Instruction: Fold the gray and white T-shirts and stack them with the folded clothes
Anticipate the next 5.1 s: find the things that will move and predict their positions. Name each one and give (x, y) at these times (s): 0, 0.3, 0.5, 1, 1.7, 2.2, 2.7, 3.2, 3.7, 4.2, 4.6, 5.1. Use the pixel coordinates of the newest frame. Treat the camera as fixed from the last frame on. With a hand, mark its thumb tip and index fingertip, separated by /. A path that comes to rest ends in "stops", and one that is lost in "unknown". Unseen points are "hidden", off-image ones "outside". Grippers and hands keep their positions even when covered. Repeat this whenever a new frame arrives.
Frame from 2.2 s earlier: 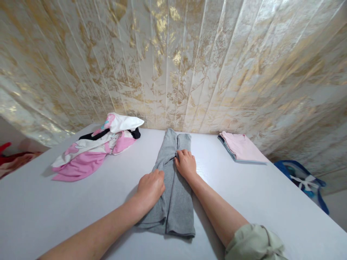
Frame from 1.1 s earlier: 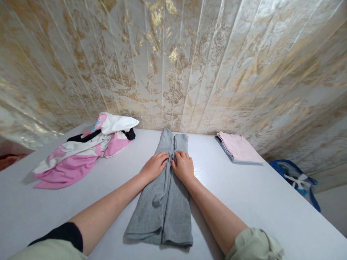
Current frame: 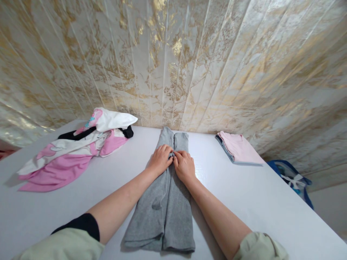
gray T-shirt: (167, 192) (167, 192) (167, 192) (167, 192) (166, 192) (166, 192) (167, 191) (168, 189) (168, 185) (167, 189) (169, 184) (169, 187)
left hand: (172, 158)/(174, 154) (171, 157)/(173, 156) (170, 157)/(172, 156) (169, 155)/(170, 155) (160, 150)/(158, 150) (161, 151)/(161, 150) (161, 158)/(165, 158) (152, 183)/(160, 184) (157, 238)/(159, 234) (157, 244)/(165, 231) (162, 227)/(168, 203) (165, 178)/(170, 167)
right hand: (175, 157)/(174, 153) (176, 158)/(174, 153) (178, 158)/(174, 153) (175, 158)/(173, 154) (171, 160)/(170, 151) (171, 161)/(171, 152) (172, 158)/(168, 155) (175, 160)/(170, 155) (177, 251)/(167, 237) (176, 245)/(167, 243) (177, 256)/(166, 249) (174, 182)/(173, 169)

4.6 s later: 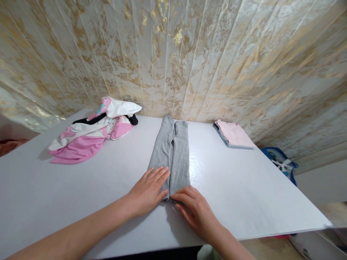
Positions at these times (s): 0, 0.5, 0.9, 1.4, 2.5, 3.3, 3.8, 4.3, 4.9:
left hand: (167, 188)/(171, 173) (168, 157)/(172, 148) (168, 157)/(172, 148) (168, 159)/(171, 148) (152, 177)/(151, 176) (159, 191)/(163, 189) (141, 171)/(142, 173) stops
right hand: (178, 202)/(171, 198) (175, 159)/(174, 149) (172, 162)/(173, 150) unknown

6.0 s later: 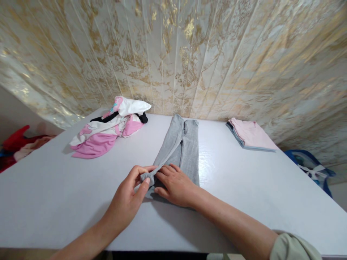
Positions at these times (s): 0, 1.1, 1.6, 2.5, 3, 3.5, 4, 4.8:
gray T-shirt: (179, 156) (177, 158) (179, 162) (181, 166) (180, 164) (178, 163) stops
left hand: (149, 177)/(151, 175) (155, 191)/(158, 188) (169, 207)/(170, 209) (177, 161)/(178, 164) (168, 176)/(176, 170) (155, 176)/(154, 178) (160, 173)/(156, 171) (151, 199)/(160, 191)
right hand: (157, 185)/(156, 172) (178, 204)/(170, 192) (194, 206)/(186, 204) (185, 175)/(186, 177) (185, 196)/(180, 179) (171, 217)/(165, 201) (180, 189)/(178, 196) (180, 191)/(174, 191)

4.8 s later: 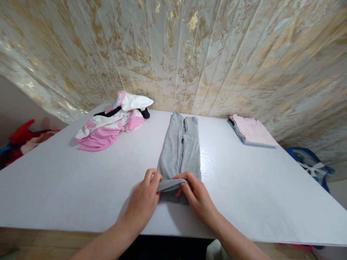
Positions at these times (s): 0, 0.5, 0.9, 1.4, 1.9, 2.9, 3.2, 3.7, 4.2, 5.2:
gray T-shirt: (179, 156) (178, 156) (180, 157) (184, 158) (185, 162) (181, 159) stops
left hand: (153, 190)/(161, 183) (143, 199)/(149, 196) (172, 164)/(176, 167) (178, 154)/(179, 155) (184, 153)/(183, 155) (183, 160)/(182, 147) (181, 161)/(179, 149) (182, 165)/(178, 149) (177, 140)/(183, 138) (173, 194)/(180, 182)
right hand: (181, 182)/(175, 183) (169, 203)/(165, 195) (169, 200)/(164, 197) (169, 201)/(164, 198) (170, 202)/(163, 197) (196, 161)/(189, 154) (180, 148)/(180, 140) (177, 143)/(177, 135) (187, 153)/(183, 145) (202, 205)/(190, 190)

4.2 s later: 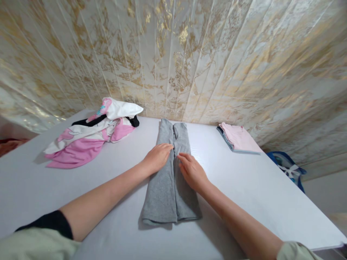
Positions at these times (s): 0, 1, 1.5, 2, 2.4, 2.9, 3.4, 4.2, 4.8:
gray T-shirt: (172, 176) (172, 176) (174, 175) (174, 173) (174, 201) (174, 180) (173, 170) (172, 165) (172, 164)
left hand: (169, 152)/(175, 149) (165, 217)/(173, 201) (150, 215)/(159, 217) (153, 209)/(164, 207) outside (171, 154)/(172, 156) (165, 145)/(164, 140) (160, 139)/(158, 136) (158, 137)/(158, 135)
right hand: (180, 165)/(175, 157) (198, 226)/(184, 209) (198, 213)/(188, 213) (189, 207)/(176, 200) (204, 257)/outside (183, 156)/(182, 158) (185, 149)/(182, 140) (189, 144)/(189, 141) (189, 141)/(188, 139)

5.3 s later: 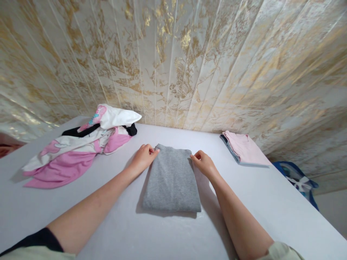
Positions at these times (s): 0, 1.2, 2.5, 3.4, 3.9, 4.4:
left hand: (158, 151)/(153, 154) (158, 151)/(159, 150) (153, 152)/(154, 150) (157, 147)/(156, 151) stops
right hand: (191, 156)/(193, 159) (190, 154)/(188, 152) (195, 155)/(194, 152) (194, 156)/(192, 158) (190, 156)/(188, 155) (168, 154)/(166, 151)

